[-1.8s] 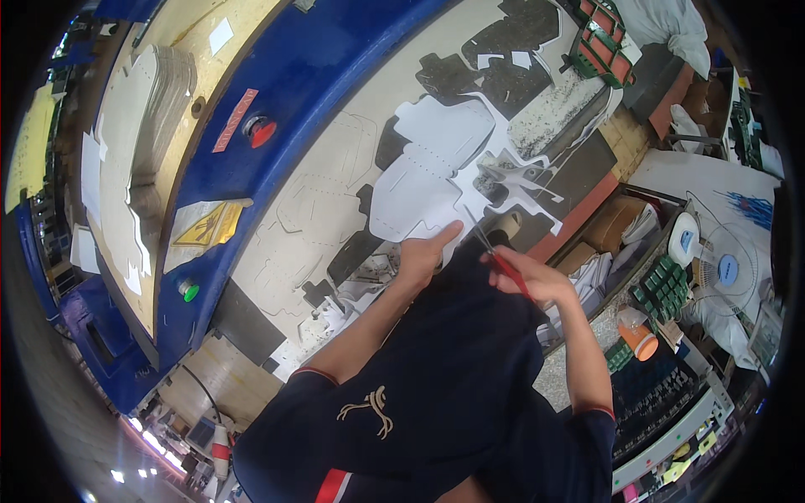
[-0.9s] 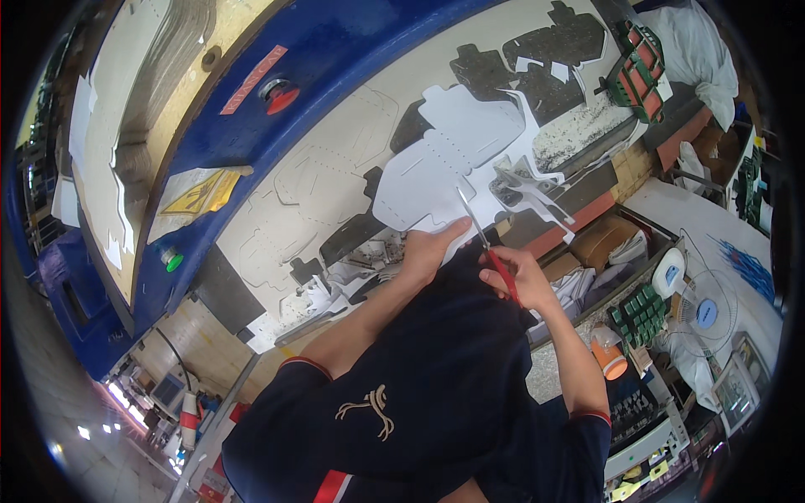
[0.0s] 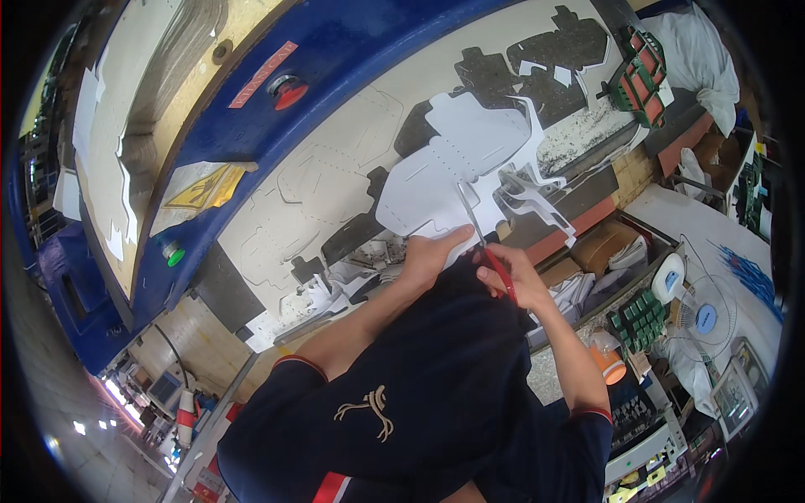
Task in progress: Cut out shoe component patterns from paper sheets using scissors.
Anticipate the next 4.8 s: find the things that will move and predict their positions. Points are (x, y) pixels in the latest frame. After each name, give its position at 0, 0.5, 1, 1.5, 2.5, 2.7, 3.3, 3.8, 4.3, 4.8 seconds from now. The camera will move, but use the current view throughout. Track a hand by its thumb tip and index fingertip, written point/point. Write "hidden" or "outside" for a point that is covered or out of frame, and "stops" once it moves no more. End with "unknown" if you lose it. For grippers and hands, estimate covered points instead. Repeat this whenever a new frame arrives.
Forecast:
red-handled scissors: (485, 246) (486, 246) (486, 244) (484, 243) (488, 239) (482, 239) (535, 281) (539, 238) (549, 205) (506, 191)
white paper pattern piece: (453, 163) (454, 164) (455, 164) (458, 163) (477, 139) (474, 154) (464, 137) (466, 140) (464, 154) (455, 155)
left hand: (468, 229)/(461, 218) (469, 230)/(464, 221) (469, 230)/(466, 220) (467, 229)/(463, 216) (393, 193)/(419, 176) (436, 212)/(434, 193) (436, 177)/(452, 168) (440, 185)/(452, 173) (461, 225)/(439, 203) (443, 220)/(431, 224)
right hand: (476, 271)/(480, 266) (477, 275)/(483, 268) (479, 273)/(476, 261) (474, 271)/(479, 264) (513, 250)/(464, 247) (512, 243)/(459, 249) (535, 325)/(535, 287) (548, 271)/(543, 261) (574, 222)/(561, 223) (527, 196)/(531, 198)

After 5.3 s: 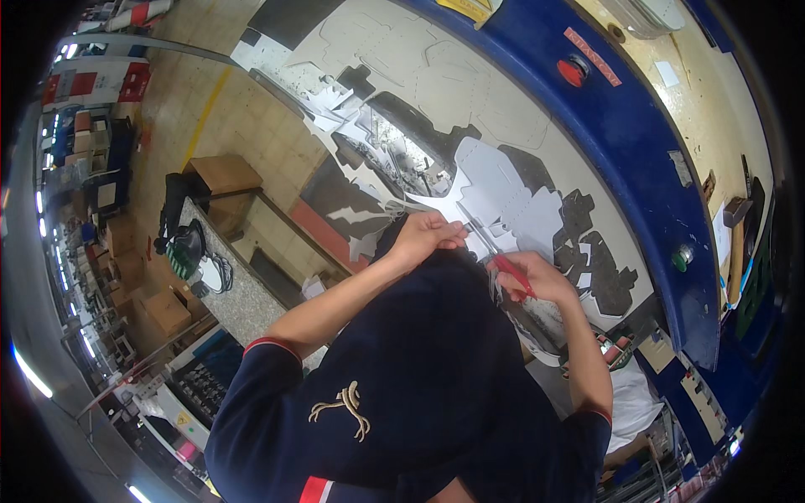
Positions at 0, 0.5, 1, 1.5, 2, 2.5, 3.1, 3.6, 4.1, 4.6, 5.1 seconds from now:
red-handled scissors: (496, 254) (492, 249) (487, 244) (487, 245) (485, 246) (484, 246) (481, 244) (477, 239) (477, 240) (464, 236) (458, 245)
left hand: (459, 223)/(458, 232) (460, 224)/(454, 235) (463, 224)/(452, 239) (463, 222)/(454, 237) (465, 222)/(455, 236) (459, 213)/(454, 227) (460, 215)/(456, 228) (461, 213)/(455, 224) (460, 195)/(448, 190) (457, 205)/(450, 214) (451, 208)/(447, 216)
right hand: (496, 276)/(491, 273) (490, 267)/(491, 270) (487, 263)/(486, 267) (482, 265)/(490, 269) (478, 264)/(487, 272) (477, 265)/(480, 272) (472, 261)/(480, 273) (468, 256)/(470, 262) (483, 254)/(467, 261) (469, 250)/(443, 246) (441, 253)/(443, 252)

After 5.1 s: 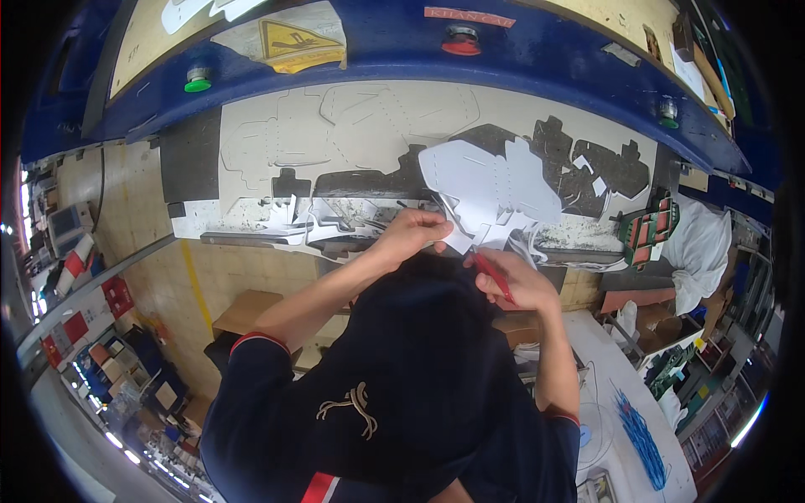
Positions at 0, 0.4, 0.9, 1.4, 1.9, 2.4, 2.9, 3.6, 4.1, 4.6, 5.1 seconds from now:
red-handled scissors: (479, 258) (470, 253) (463, 251) (456, 251) (459, 247) (476, 276) (471, 265) (472, 254) (473, 249) (486, 249) (496, 250)
white paper pattern piece: (491, 181) (490, 186) (490, 180) (490, 184) (499, 179) (509, 178) (513, 183) (508, 187) (523, 180) (527, 183) (520, 175)
left hand: (450, 228)/(452, 236) (448, 224)/(451, 237) (446, 224)/(453, 232) (443, 226)/(445, 239) (424, 217)/(427, 218) (450, 138)/(470, 157) (482, 211)/(479, 215) (471, 219)/(466, 213) (478, 218)/(475, 217) (455, 167)/(481, 185) (463, 179)/(467, 175)
right hand: (472, 280)/(472, 270) (466, 276)/(464, 276) (454, 271)/(449, 273) (457, 266)/(439, 269) (462, 259)/(439, 261) (470, 299)/(456, 280) (487, 289)/(451, 266) (483, 271)/(457, 254) (484, 270)/(457, 252) (488, 261)/(473, 244) (515, 276)/(479, 237)

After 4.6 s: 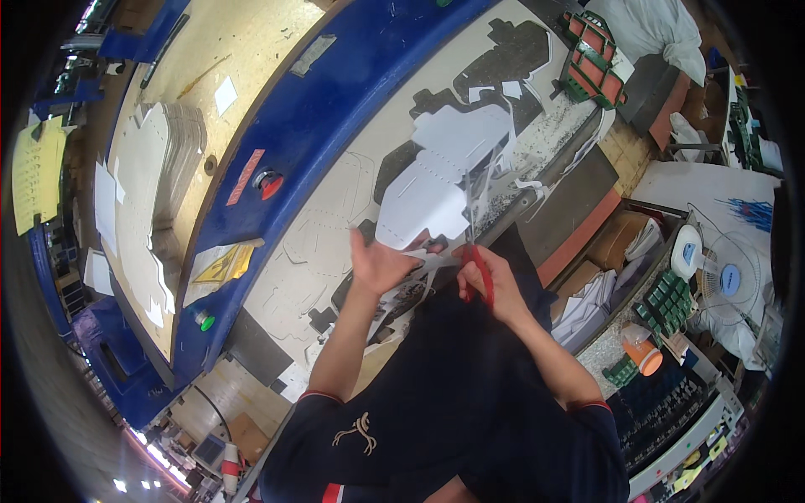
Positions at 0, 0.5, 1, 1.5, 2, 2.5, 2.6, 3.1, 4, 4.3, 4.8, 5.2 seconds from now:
red-handled scissors: (473, 245) (474, 242) (476, 244) (472, 249) (463, 247) (521, 218) (548, 210) outside (268, 8) stops
white paper pattern piece: (440, 174) (444, 164) (435, 165) (433, 167) (424, 171) (425, 176) (444, 181) (404, 204) (453, 144) (493, 134) (516, 156) (529, 201)
grey paper pattern piece: hidden hidden hidden hidden hidden hidden hidden hidden (342, 271) (342, 235) (418, 201) (475, 204)
left hand: (376, 228)/(413, 213) (406, 218)/(414, 206) (415, 227)/(425, 211) (416, 236)/(435, 225) (413, 242)/(440, 241) (417, 242)/(424, 225) (418, 239)/(423, 224) (382, 231)/(376, 224) (345, 230)/(316, 235) (338, 245)/(314, 248) (390, 258)/(375, 242) (455, 240)/(435, 220)
right hand: (465, 263)/(453, 257) (489, 258)/(449, 249) (478, 266)/(451, 252) (476, 270)/(448, 264) (479, 261)/(441, 262) (504, 235)/(497, 223) (517, 229)/(521, 213) (516, 31)/outside (510, 112)/(501, 105) (547, 118)/(540, 114) (496, 121)/(483, 122) (522, 157)/(505, 157)

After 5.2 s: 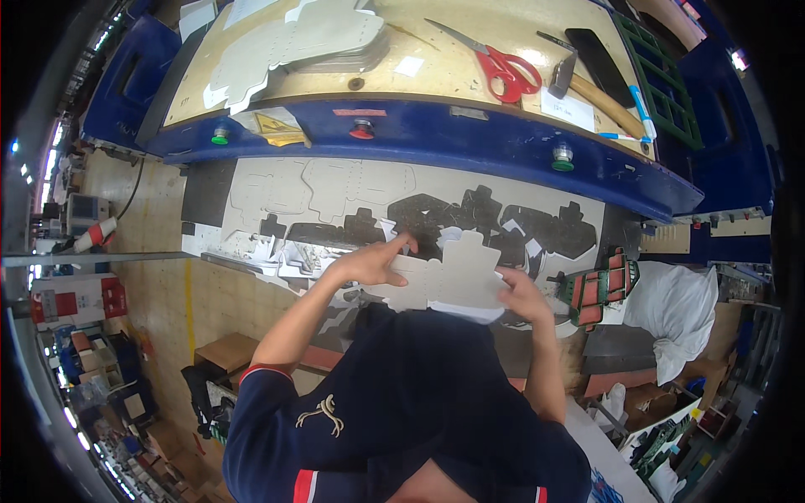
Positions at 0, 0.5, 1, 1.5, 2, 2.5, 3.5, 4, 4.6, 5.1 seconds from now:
grey paper pattern piece: (440, 277) (474, 235) (500, 231) (513, 242) (509, 233) (507, 244) hidden hidden hidden hidden
grey paper pattern piece: hidden (362, 184) (364, 176) (367, 193) (389, 193) (397, 201) (416, 220) (428, 224) (424, 212) (271, 194)
grey paper pattern piece: (269, 190) (269, 190) (269, 190) (269, 190) (269, 190) (269, 190) (269, 190) (272, 199) (271, 205) (239, 217)
large grey paper sheet with cut-out holes: (402, 189) (402, 189) (402, 189) (402, 189) (402, 189) (402, 189) (402, 189) (402, 189) (402, 189) (375, 210)
left hand: (406, 280)/(409, 257) (351, 210)/(357, 211) (371, 180)/(372, 192) (375, 210)/(377, 210) (369, 203)/(363, 166) (327, 147)/(317, 138) (423, 249)/(421, 239) (285, 220)/(288, 220) (281, 203)/(286, 202) (278, 222)/(282, 216)
right hand: (494, 286)/(485, 275) (512, 260)/(518, 247) (527, 258)/(531, 255) (548, 267)/(546, 261) (550, 260)/(542, 263) (525, 274)/(519, 266) (453, 258)/(440, 257) (458, 252)/(460, 248) (469, 247)/(469, 229) (308, 203)/(314, 189)

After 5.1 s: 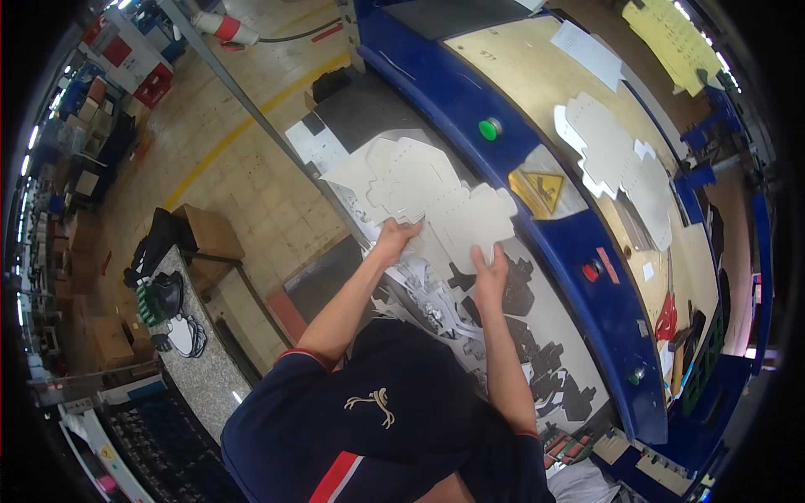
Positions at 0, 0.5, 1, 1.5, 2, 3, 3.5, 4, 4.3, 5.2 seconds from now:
grey paper pattern piece: (450, 204) (431, 187) (440, 176) (424, 184) (440, 175) (378, 218) (337, 256) (359, 235) (412, 220) (462, 264)
grey paper pattern piece: (392, 182) (372, 189) (373, 176) (360, 190) (372, 190) hidden hidden hidden hidden hidden
large grey paper sheet with cut-out holes: (484, 279) (451, 265) (453, 266) (442, 270) (448, 271) (469, 250) stops
left hand: (418, 221)/(421, 216) (380, 208)/(388, 211) (377, 206)/(382, 207) (336, 178)/(357, 173) (345, 180)/(360, 175) (349, 214)/(377, 215) (353, 240)/(369, 243) (348, 227)/(361, 239) (389, 227)/(382, 222) (423, 180)/(437, 194)
right hand: (476, 246)/(484, 237) (461, 218)/(469, 214) (464, 216)/(471, 205) (454, 226)/(461, 212) (461, 222)/(469, 210) (416, 265)/(412, 247) (384, 315)/(361, 286) (411, 233)/(411, 222) (448, 215)/(443, 209) (492, 289)/(490, 275)

